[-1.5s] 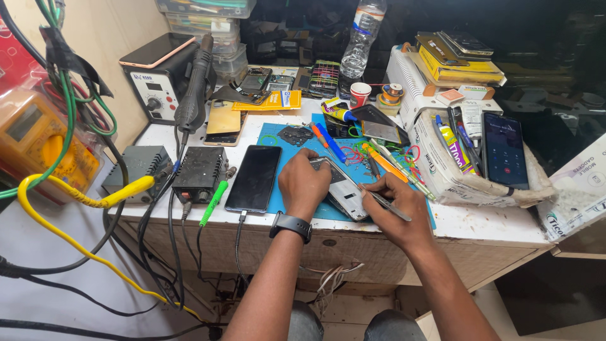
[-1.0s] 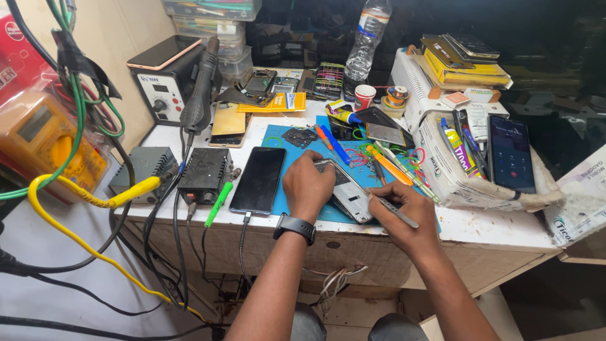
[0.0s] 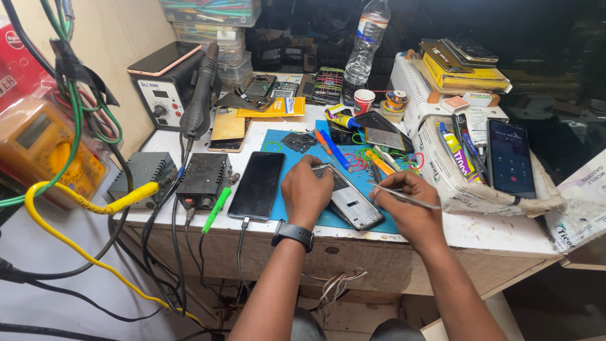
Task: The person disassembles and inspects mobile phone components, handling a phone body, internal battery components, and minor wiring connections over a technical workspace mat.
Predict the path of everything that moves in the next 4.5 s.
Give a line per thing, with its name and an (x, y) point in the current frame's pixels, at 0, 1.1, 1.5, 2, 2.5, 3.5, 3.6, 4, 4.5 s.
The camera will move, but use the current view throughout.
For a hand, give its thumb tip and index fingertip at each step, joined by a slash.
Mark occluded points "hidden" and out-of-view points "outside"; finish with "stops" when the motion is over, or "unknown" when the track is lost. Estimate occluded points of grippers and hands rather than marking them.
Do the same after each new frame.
metal tweezers: (407, 198) (400, 208) (398, 206) (400, 206) (397, 207) (398, 207) (396, 206) (395, 207) (535, 191)
right hand: (376, 190)/(380, 184) (375, 199)/(380, 196) (373, 198)/(381, 196) (372, 196)/(380, 195) (372, 198)/(379, 195) (373, 198)/(380, 196) (372, 197)/(378, 194) (373, 196)/(378, 192) (513, 166)/(524, 168)

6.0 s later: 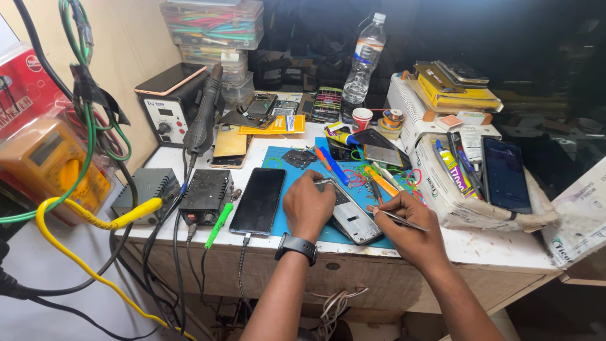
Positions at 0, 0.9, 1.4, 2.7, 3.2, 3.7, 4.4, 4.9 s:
metal tweezers: (401, 221) (395, 220) (394, 223) (394, 212) (398, 208) (402, 210) (395, 223) (391, 236)

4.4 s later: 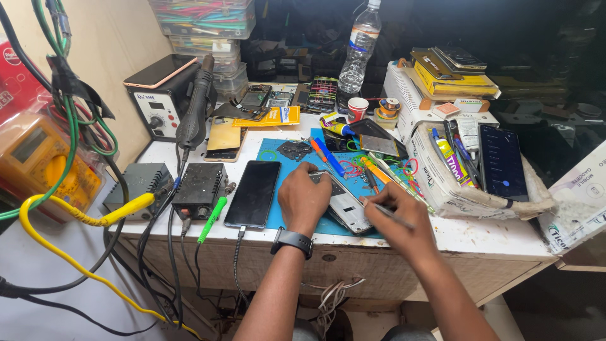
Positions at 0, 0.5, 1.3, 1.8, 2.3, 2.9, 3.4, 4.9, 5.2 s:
metal tweezers: (391, 216) (388, 229) (385, 220) (382, 211) (390, 207) (395, 200) (395, 203) (390, 207) (394, 208)

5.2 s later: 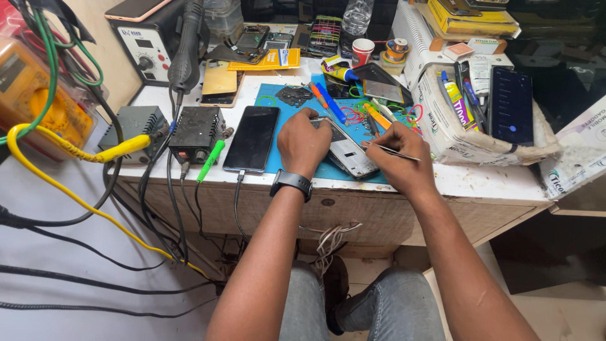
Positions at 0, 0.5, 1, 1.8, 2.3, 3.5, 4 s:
metal tweezers: (395, 152) (386, 151) (410, 104) (379, 107) (384, 108) stops
small orange screwdriver: (373, 125) (373, 125) (373, 125) (373, 125) (419, 106) (400, 156) (401, 160)
right hand: (369, 148)/(377, 146) (366, 146)/(371, 142) (414, 115)/(412, 113) (375, 125)/(389, 128) (413, 104)/(416, 102) (380, 150)/(381, 147) (380, 154)/(385, 155)

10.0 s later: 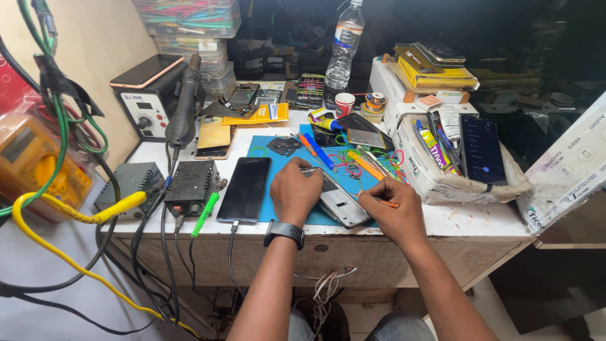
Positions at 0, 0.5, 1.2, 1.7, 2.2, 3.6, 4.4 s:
small orange screwdriver: (382, 201) (382, 203) (381, 199) (377, 194) (378, 199) (373, 198) (372, 191)

